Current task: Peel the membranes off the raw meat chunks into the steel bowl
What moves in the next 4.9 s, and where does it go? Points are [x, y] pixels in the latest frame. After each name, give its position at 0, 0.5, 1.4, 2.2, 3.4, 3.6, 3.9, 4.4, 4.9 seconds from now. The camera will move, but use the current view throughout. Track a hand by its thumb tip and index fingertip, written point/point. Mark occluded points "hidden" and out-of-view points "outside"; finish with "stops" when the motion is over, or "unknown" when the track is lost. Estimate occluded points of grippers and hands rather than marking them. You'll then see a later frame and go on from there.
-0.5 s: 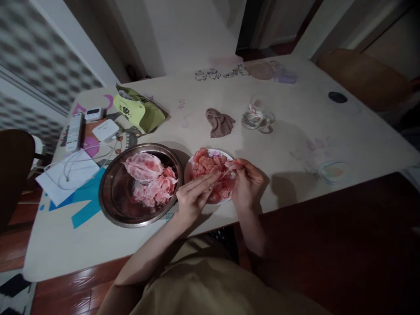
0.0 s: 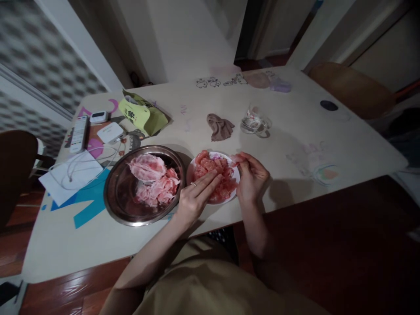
pink meat chunk: [211, 184] [133, 175] [132, 175] [143, 178] [219, 179] stops
thin pale membrane strip: [232, 164] [166, 172] hidden hidden hidden hidden hidden hidden hidden
left hand: [210, 189]/[222, 177] [147, 169]/[143, 159] [134, 174]/[131, 166] [151, 176]/[148, 169] [215, 184]/[220, 176] [214, 182]/[219, 174] [215, 184]/[223, 174] stops
right hand: [240, 157]/[238, 155] [173, 164]/[168, 166] [149, 173]/[143, 174] [153, 175]/[150, 170] [227, 182]/[229, 172] [228, 179]/[228, 169] [226, 178]/[227, 171] [223, 177]/[223, 173] [226, 179]/[222, 177]

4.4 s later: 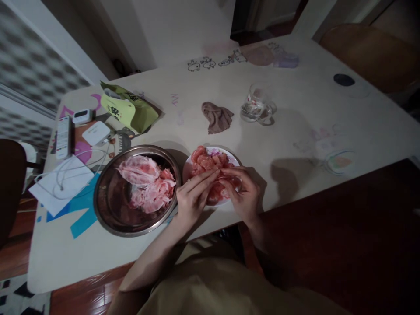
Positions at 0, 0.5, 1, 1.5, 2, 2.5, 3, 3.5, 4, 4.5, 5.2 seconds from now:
pink meat chunk: [215, 179] [217, 180] [214, 181] [214, 182] [215, 181] [215, 181] [216, 182] [216, 182] [220, 185] stops
left hand: [211, 184]/[220, 174] [210, 185]/[221, 174] [213, 183]/[217, 179] [209, 183]/[216, 181] [212, 183]/[218, 175] [213, 185]/[219, 172] [214, 185]/[219, 173] [215, 184]/[218, 174] [219, 189]/[223, 179] [218, 193]/[223, 184] [217, 188]/[222, 183]
right hand: [222, 177]/[221, 173] [225, 179]/[220, 179] [222, 180]/[216, 176] [222, 183]/[215, 180] [225, 178]/[221, 178] [225, 179]/[222, 177] [224, 179]/[221, 178] [222, 183]/[215, 182] [222, 187]/[218, 185] [223, 184]/[221, 184] [224, 177]/[224, 180]

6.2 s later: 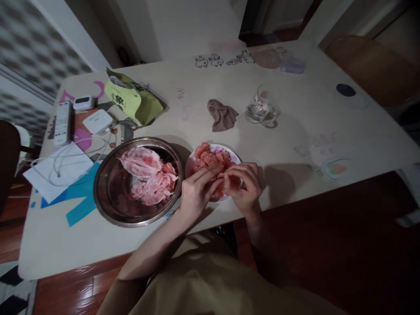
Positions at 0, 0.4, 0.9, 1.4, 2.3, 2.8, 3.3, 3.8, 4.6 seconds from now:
pink meat chunk: [219, 179] [218, 183] [214, 177] [213, 181] [208, 187] hidden hidden hidden hidden
pink meat chunk with white membrane: hidden hidden hidden hidden hidden hidden [172, 188] [133, 189] [130, 190]
small membrane scrap: hidden hidden [237, 169] [235, 170] [220, 164] [156, 167] hidden hidden hidden
left hand: [222, 180]/[224, 170] [221, 182]/[224, 178] [216, 178]/[219, 169] [216, 178]/[219, 173] [208, 187]/[214, 185] [214, 194]/[221, 186] [185, 190]/[180, 178] [151, 187]/[120, 165] [138, 190]/[116, 178]
right hand: [226, 174]/[225, 176] [226, 175]/[226, 178] [239, 169]/[237, 170] [238, 172]/[236, 173] [220, 166]/[219, 169] [164, 161]/[156, 168] [170, 160]/[159, 164] [156, 185]/[141, 183] [145, 189]/[131, 181]

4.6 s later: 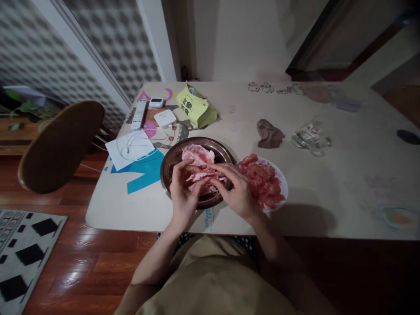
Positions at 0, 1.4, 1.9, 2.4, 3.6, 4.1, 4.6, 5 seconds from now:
pink meat chunk with white membrane: [202, 175] [270, 178] [273, 181] [271, 183] [264, 187] [266, 188] [265, 187] [270, 182]
left hand: [206, 177]/[194, 162] [270, 181]/[271, 175] [271, 184]/[275, 180] [270, 187]/[272, 182] [267, 188]/[265, 185] [268, 192]/[271, 187] [269, 191]/[272, 189] [267, 187]/[277, 177]
right hand: [212, 178]/[208, 167] [281, 180]/[280, 169] [280, 184]/[288, 172] [278, 186]/[291, 173] [273, 185]/[278, 173] [275, 185]/[280, 173] [279, 181]/[279, 171] [280, 181]/[279, 176]

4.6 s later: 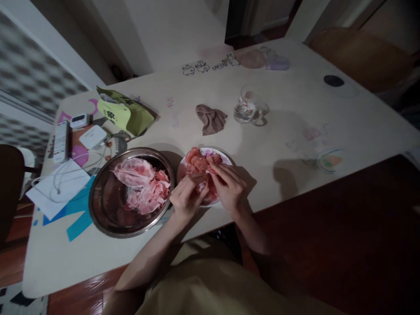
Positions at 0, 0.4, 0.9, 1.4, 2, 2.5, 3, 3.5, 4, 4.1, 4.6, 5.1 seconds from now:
pink meat chunk with white membrane: [203, 182] [207, 176] [206, 175] [203, 176] [207, 179] [208, 180] [208, 183] [209, 185] [208, 183] [208, 180] [209, 181] [212, 187]
left hand: [210, 185]/[209, 182] [207, 181]/[209, 170] [206, 182]/[208, 169] [205, 181]/[205, 169] [207, 184]/[209, 175] [206, 188]/[209, 183] [206, 192]/[210, 186] [206, 192]/[212, 188] [204, 187]/[212, 182] [205, 185]/[212, 177] [205, 185]/[213, 174] [207, 196]/[213, 184]
right hand: [216, 170]/[209, 162] [217, 170]/[212, 167] [217, 171]/[214, 167] [214, 177]/[208, 174] [215, 181]/[205, 177] [213, 185]/[208, 180] [213, 187]/[208, 181] [218, 180]/[211, 178] [219, 179]/[212, 176] [220, 177]/[213, 175] [213, 183]/[209, 181] [215, 190]/[210, 188]

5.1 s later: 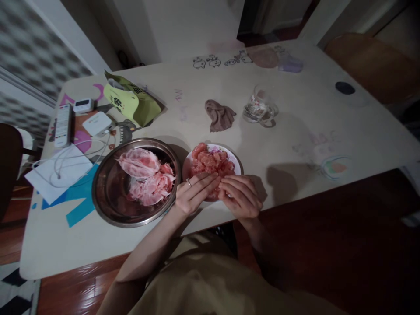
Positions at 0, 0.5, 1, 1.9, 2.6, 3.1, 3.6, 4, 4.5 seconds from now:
left hand: [212, 192]/[221, 180] [212, 193]/[220, 181] [212, 190]/[221, 178] [212, 195]/[223, 184] [209, 202]/[221, 194] [207, 199]/[220, 188] [210, 198]/[222, 185] [212, 193]/[221, 181] [207, 185]/[216, 181]
right hand: [221, 186]/[217, 184] [222, 183]/[219, 185] [222, 185]/[218, 183] [225, 188]/[219, 187] [223, 191]/[219, 191] [222, 186]/[219, 185] [222, 193]/[218, 187] [222, 181]/[220, 180] [226, 180]/[223, 178]

